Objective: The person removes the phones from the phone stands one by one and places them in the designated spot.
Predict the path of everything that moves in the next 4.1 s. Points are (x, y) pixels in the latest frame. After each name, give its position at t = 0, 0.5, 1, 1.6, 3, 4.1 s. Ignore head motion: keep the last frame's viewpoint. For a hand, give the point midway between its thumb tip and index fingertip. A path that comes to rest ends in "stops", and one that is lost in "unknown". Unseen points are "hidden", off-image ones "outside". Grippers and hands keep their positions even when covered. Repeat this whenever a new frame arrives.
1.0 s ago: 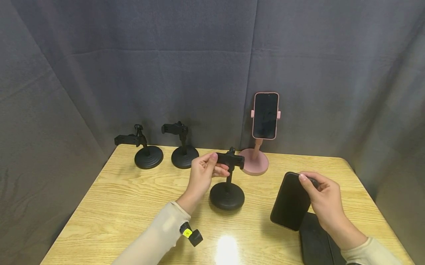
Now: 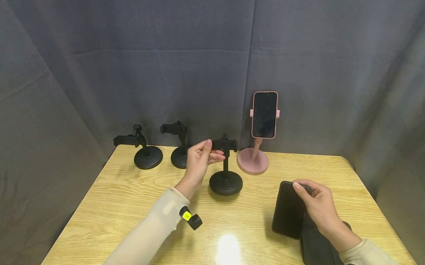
black phone stand: (226, 167) (222, 160) (221, 154) (219, 150) stops
black phone: (290, 210) (288, 213) (287, 216) (287, 220) (287, 224) (290, 235)
left hand: (215, 145) (212, 140) (212, 136) (213, 129) (213, 136) (213, 137)
right hand: (290, 180) (286, 183) (284, 186) (282, 189) (279, 192) (278, 208)

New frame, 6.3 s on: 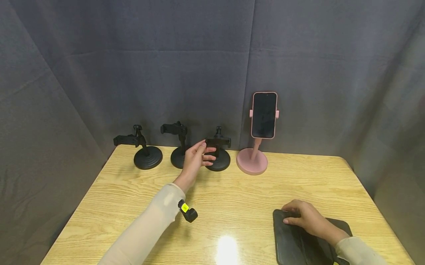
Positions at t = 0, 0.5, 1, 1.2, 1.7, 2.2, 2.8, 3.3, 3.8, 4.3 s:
left hand: (207, 140) (212, 147) (221, 152) (224, 154) (234, 156) (243, 153) (249, 147) (250, 140) (250, 130) (249, 121)
right hand: (279, 211) (278, 211) (277, 206) (277, 200) (274, 187) (277, 170) (277, 160) (277, 148) (278, 134) (276, 123)

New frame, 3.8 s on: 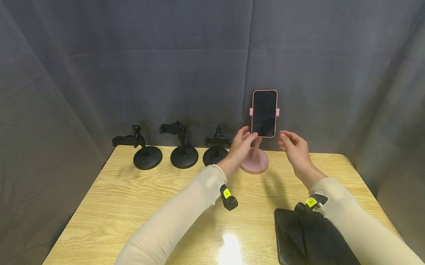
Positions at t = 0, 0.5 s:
left hand: (250, 129) (249, 120)
right hand: (279, 132) (277, 121)

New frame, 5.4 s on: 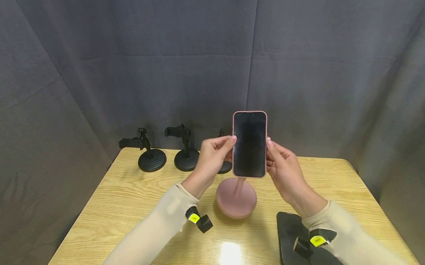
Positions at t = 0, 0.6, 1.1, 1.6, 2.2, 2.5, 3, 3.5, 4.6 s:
pink phone stand: (239, 185) (233, 192) (227, 198) (226, 206) (222, 210) stops
phone in pink case: (250, 144) (245, 152) (240, 160) (234, 168) (231, 174) (227, 173) stops
left hand: (237, 138) (232, 145) (227, 153) (223, 162) (221, 166) (217, 166) stops
right hand: (259, 140) (255, 148) (251, 155) (246, 163) (240, 168) (237, 168) stops

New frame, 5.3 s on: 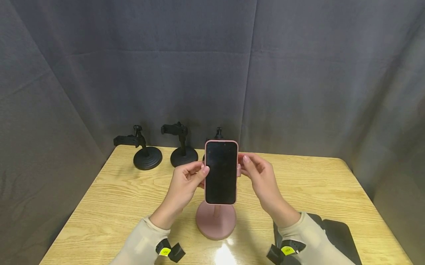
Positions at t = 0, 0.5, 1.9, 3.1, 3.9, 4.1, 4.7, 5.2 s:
right hand: (239, 157) (238, 148) (222, 146) stops

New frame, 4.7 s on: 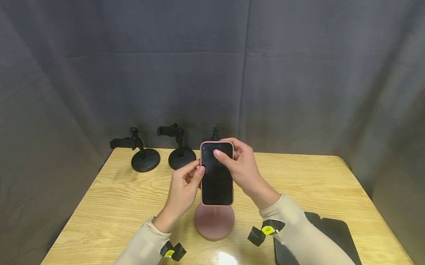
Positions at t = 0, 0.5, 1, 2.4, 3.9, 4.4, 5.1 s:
phone in pink case: (217, 174) (218, 173) (217, 172) (222, 161) stops
right hand: (216, 149) (217, 148) (216, 146) (222, 135) (220, 132) (220, 131) (221, 128)

